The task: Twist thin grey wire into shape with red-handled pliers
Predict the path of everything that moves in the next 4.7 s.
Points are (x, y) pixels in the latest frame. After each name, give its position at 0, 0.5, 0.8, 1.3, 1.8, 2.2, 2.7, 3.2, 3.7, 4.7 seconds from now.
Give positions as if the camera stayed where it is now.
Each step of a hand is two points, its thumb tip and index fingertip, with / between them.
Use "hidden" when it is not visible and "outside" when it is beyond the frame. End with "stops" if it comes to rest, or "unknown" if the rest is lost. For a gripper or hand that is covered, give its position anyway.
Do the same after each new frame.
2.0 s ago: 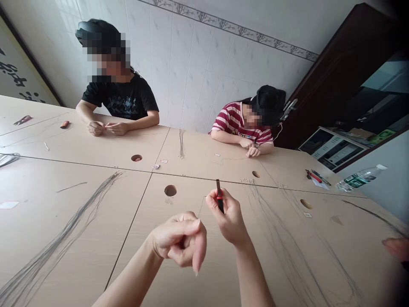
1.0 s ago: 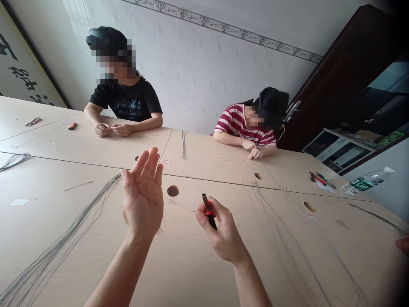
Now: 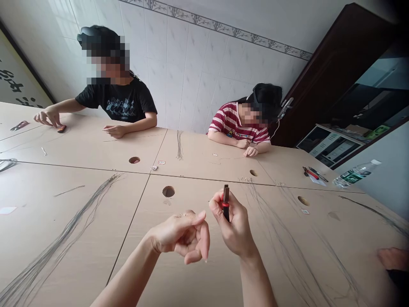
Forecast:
red-handled pliers: (226, 204) (218, 205) (213, 209) (215, 206) (211, 201) (211, 201) (210, 201) (200, 202) (200, 200) (203, 198)
thin grey wire piece: (207, 210) (194, 203) (181, 200) (200, 205) (198, 202) (198, 201) (196, 201) (186, 189) (191, 190) (199, 198)
left hand: (206, 211)/(205, 259) (172, 187)/(175, 210) (136, 173)/(159, 162) (195, 189)/(198, 211) (194, 199)/(192, 205) (195, 198)/(192, 204) (194, 196)/(190, 202) (183, 186)/(181, 194) (190, 189)/(189, 197) (197, 198)/(185, 209)
right hand: (214, 201)/(217, 211) (206, 203)/(210, 212) (202, 207)/(206, 216) (204, 204)/(208, 212) (203, 200)/(206, 207) (202, 200)/(205, 206) (201, 201)/(202, 204) (202, 212)/(199, 207) (202, 210)/(199, 204) (205, 204)/(203, 209)

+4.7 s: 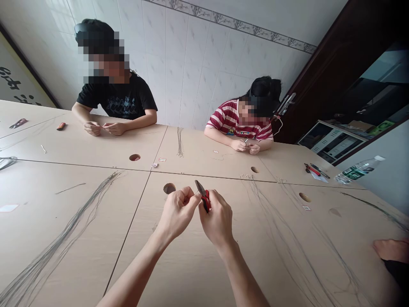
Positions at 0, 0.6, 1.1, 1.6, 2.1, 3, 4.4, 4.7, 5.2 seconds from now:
red-handled pliers: (204, 195) (204, 197) (204, 196) (207, 194) (206, 197) (218, 197) stops
left hand: (198, 195)/(186, 206) (197, 196)/(181, 210) (198, 197)/(181, 209) (199, 197)/(183, 208) (197, 192)/(196, 199) (200, 194)/(199, 203) (199, 197)/(198, 204) (198, 196)/(197, 201) (200, 196)/(200, 203)

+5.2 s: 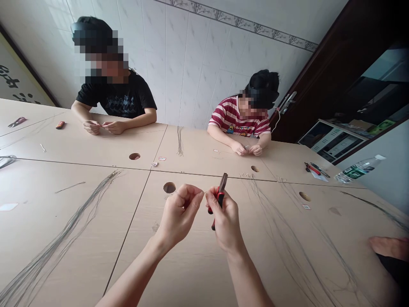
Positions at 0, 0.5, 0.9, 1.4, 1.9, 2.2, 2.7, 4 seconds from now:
left hand: (200, 194)/(201, 201) (197, 193)/(197, 198) (201, 197)/(202, 190) (199, 195)/(200, 200) (198, 194)/(198, 201) (198, 193)/(199, 201) (200, 192)/(200, 202) (196, 191)/(195, 203)

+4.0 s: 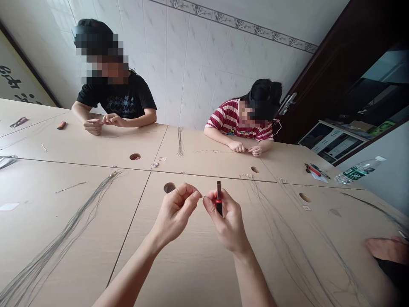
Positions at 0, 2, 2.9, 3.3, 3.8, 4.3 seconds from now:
red-handled pliers: (219, 200) (222, 197) (219, 200) (215, 201) (209, 206) (210, 211)
thin grey wire piece: (201, 197) (206, 194) (203, 204) (190, 210) (176, 199) (178, 207)
right hand: (206, 199)/(209, 207) (210, 197)/(214, 206) (207, 199)/(211, 208) (204, 201)/(208, 209) (198, 205)/(202, 214) (199, 210)/(204, 218)

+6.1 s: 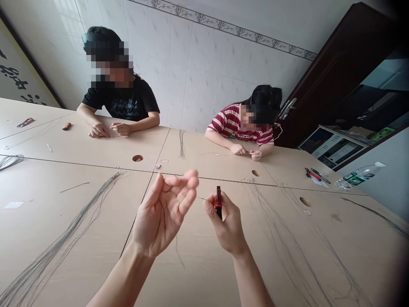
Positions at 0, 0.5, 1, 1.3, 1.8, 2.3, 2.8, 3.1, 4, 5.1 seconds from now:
red-handled pliers: (219, 204) (215, 206) (214, 206) (214, 206) (214, 206) (213, 201) (202, 203) (202, 201) (205, 202) (207, 201)
thin grey wire piece: (199, 198) (193, 200) (198, 204) (199, 203) (198, 202) (191, 192) (190, 192) (194, 194) (198, 201) (202, 201)
left hand: (161, 174)/(176, 186) (183, 182)/(200, 180) (199, 191)/(196, 212) (195, 195)/(191, 209) (193, 198)/(191, 207) (185, 192)/(186, 199) (186, 189)/(184, 199) (190, 194)/(188, 202) (193, 197)/(189, 204) (199, 200)/(182, 211)
right hand: (206, 202)/(208, 208) (204, 203)/(207, 211) (203, 204)/(205, 212) (203, 203)/(206, 211) (202, 203)/(206, 210) (204, 203)/(203, 201) (202, 212)/(197, 207) (202, 210)/(198, 206) (203, 208)/(202, 211) (205, 207)/(209, 213)

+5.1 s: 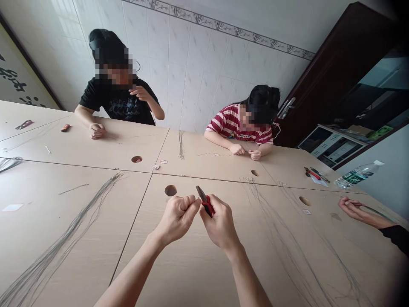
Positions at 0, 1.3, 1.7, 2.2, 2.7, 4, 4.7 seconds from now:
left hand: (198, 201)/(181, 212) (196, 205)/(178, 220) (196, 206)/(177, 222) (193, 203)/(185, 220) (195, 201)/(196, 206) (193, 201)/(190, 209) (192, 205)/(189, 213)
right hand: (204, 208)/(208, 213) (204, 209)/(200, 210) (205, 209)/(201, 210) (203, 208)/(201, 209) (201, 209)/(199, 212) (201, 201)/(201, 205) (201, 201)/(204, 210)

